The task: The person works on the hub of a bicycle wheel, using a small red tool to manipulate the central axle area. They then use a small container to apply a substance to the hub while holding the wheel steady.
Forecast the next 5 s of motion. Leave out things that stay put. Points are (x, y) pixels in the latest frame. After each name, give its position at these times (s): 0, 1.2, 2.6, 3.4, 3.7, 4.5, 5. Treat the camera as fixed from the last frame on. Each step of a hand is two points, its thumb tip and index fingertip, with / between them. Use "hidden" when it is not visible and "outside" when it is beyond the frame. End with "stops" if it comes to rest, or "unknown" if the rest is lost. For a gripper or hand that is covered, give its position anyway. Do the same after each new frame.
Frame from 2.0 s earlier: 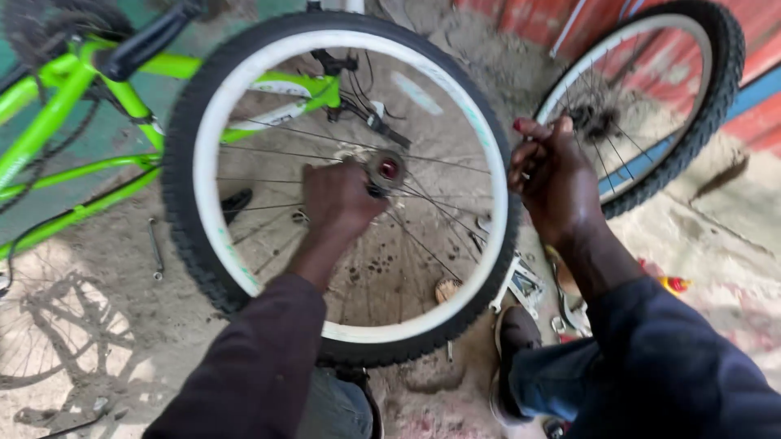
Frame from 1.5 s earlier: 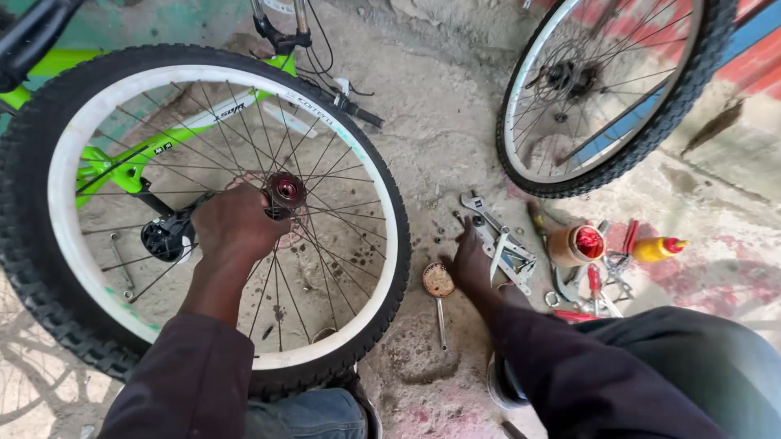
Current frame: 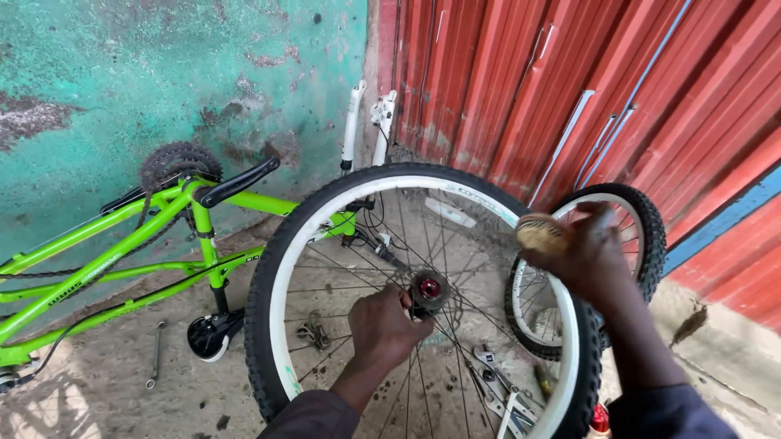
white-rimmed Carrera bicycle wheel: (422, 315) (457, 312) (445, 323) (450, 322) (449, 325) (452, 330) (435, 334)
round tan lid holding ball bearings: (542, 234) (489, 260) (450, 269) (448, 268) stops
left hand: (428, 323)/(405, 312) (450, 342)/(423, 328) (425, 317)/(412, 340) (423, 314)/(411, 332) (423, 315)/(408, 316) (403, 271)/(409, 276) (408, 262)/(425, 278)
right hand: (529, 256)/(590, 214) (470, 288)/(522, 238) (433, 298)/(483, 246) (432, 299)/(473, 230) stops

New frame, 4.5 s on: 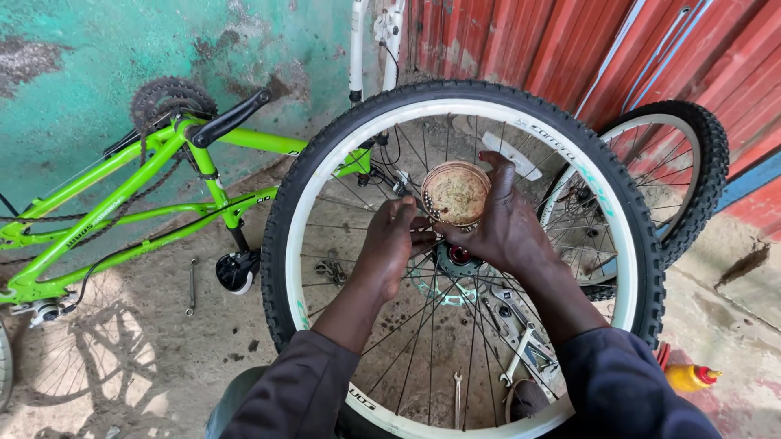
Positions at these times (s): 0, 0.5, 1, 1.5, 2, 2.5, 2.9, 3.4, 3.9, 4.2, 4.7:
white-rimmed Carrera bicycle wheel: (461, 261) (443, 265) (440, 261) (450, 263) (461, 262) (460, 265) stops
round tan lid holding ball bearings: (456, 194) (453, 191) (569, 161) (513, 178) (460, 201) (462, 199) (447, 212) (451, 206) (449, 208) (451, 204) (445, 207)
left hand: (407, 199)/(414, 204) (413, 188)/(432, 205) (415, 193)/(431, 212) (424, 203)/(429, 204) (412, 186)/(435, 202) (412, 184)/(432, 206) (414, 179)/(427, 205) (378, 189)/(377, 202) (275, 156)/(270, 162) (402, 214)/(392, 225) (389, 189)/(421, 212)
right hand: (440, 223)/(483, 153) (442, 223)/(488, 154) (543, 187)/(617, 139) (497, 213)/(559, 150) (450, 238)/(502, 172) (452, 234)/(498, 169) (441, 244)/(473, 188) (442, 228)/(477, 183) (440, 230)/(477, 184) (441, 225)/(480, 181) (436, 230)/(477, 181)

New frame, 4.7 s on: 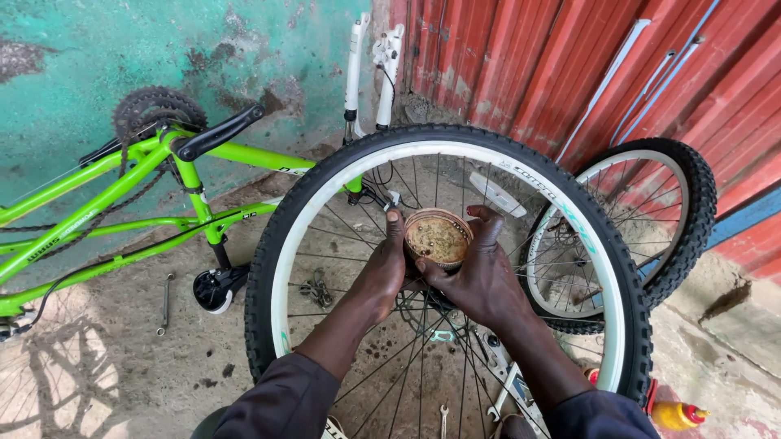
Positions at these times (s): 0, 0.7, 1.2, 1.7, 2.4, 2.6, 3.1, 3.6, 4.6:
round tan lid holding ball bearings: (437, 239) (448, 229) (446, 232) (448, 230) (446, 232) (443, 232) (434, 223) stops
left hand: (382, 218)/(413, 241) (423, 245)/(428, 264) (418, 247)/(427, 256) (419, 247)/(428, 256) (417, 245)/(429, 257) (413, 244)/(427, 256) (402, 237)/(420, 250) (407, 239)/(422, 248) (408, 240)/(423, 248)
right hand: (426, 261)/(470, 215) (425, 270)/(484, 197) (446, 277)/(455, 227) (440, 284)/(447, 243) (433, 291)/(437, 257) (439, 277)/(444, 242) (462, 259)/(471, 250) (443, 320)/(457, 295) (448, 331)/(450, 297)

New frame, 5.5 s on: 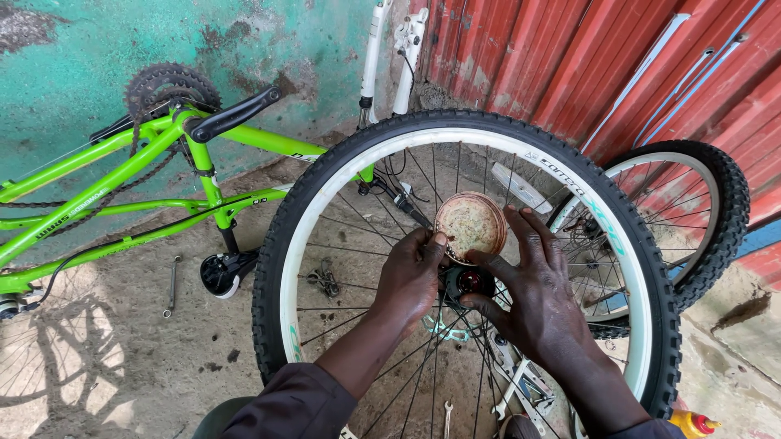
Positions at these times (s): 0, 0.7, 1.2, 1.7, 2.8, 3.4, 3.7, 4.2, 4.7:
round tan lid holding ball bearings: (470, 228) (470, 228) (464, 223) (458, 222) stops
left hand: (443, 239)/(449, 251) (441, 239)/(450, 251) (432, 232)/(445, 248) stops
right hand: (460, 301)/(471, 259) (471, 283)/(483, 257) (493, 272)/(502, 262) (480, 297)/(493, 283) (477, 306)/(476, 290) (472, 315)/(482, 299) (469, 311)/(482, 299) (473, 310)/(488, 298) (473, 319)/(471, 301)

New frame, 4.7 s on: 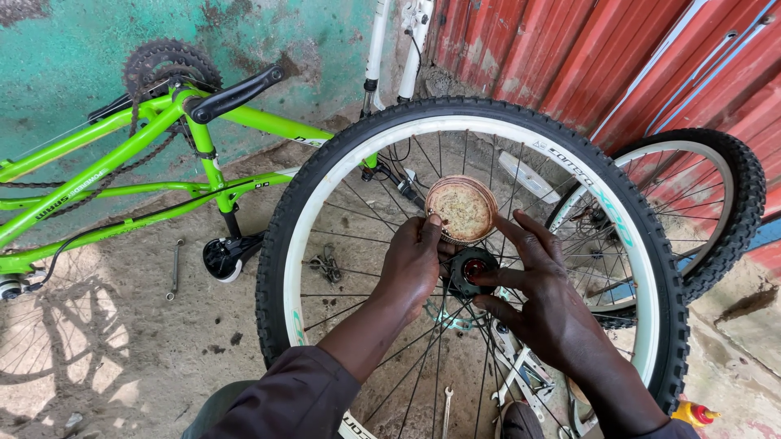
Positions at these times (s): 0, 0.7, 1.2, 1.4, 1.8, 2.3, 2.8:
right hand: (478, 308)/(477, 290) (474, 313)/(477, 291) (469, 309)/(472, 278) (470, 311)/(472, 284) (474, 308)/(477, 280) (468, 316)/(471, 281) (476, 330)/(474, 271)

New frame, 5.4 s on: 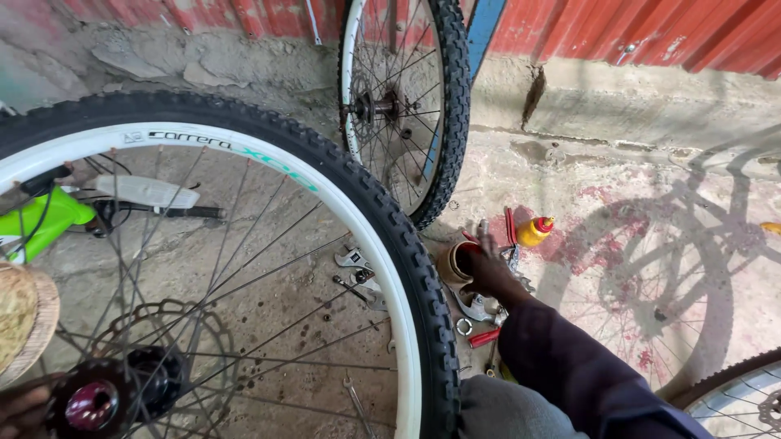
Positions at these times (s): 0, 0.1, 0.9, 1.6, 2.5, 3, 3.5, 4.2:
white-rimmed Carrera bicycle wheel: hidden (143, 370) (164, 415) (69, 416) (153, 397) (154, 403) (148, 413) (153, 410)
round tan lid holding ball bearings: hidden (19, 314) (177, 313) outside (53, 340) (68, 332) (69, 342) (69, 341)
right hand: (465, 294)/(465, 248) (464, 286)/(472, 246) (161, 382)/(115, 309) (148, 324)/(129, 252) (55, 430)/(53, 355) outside/(28, 417) outside/(32, 411) (86, 412)/(77, 385)

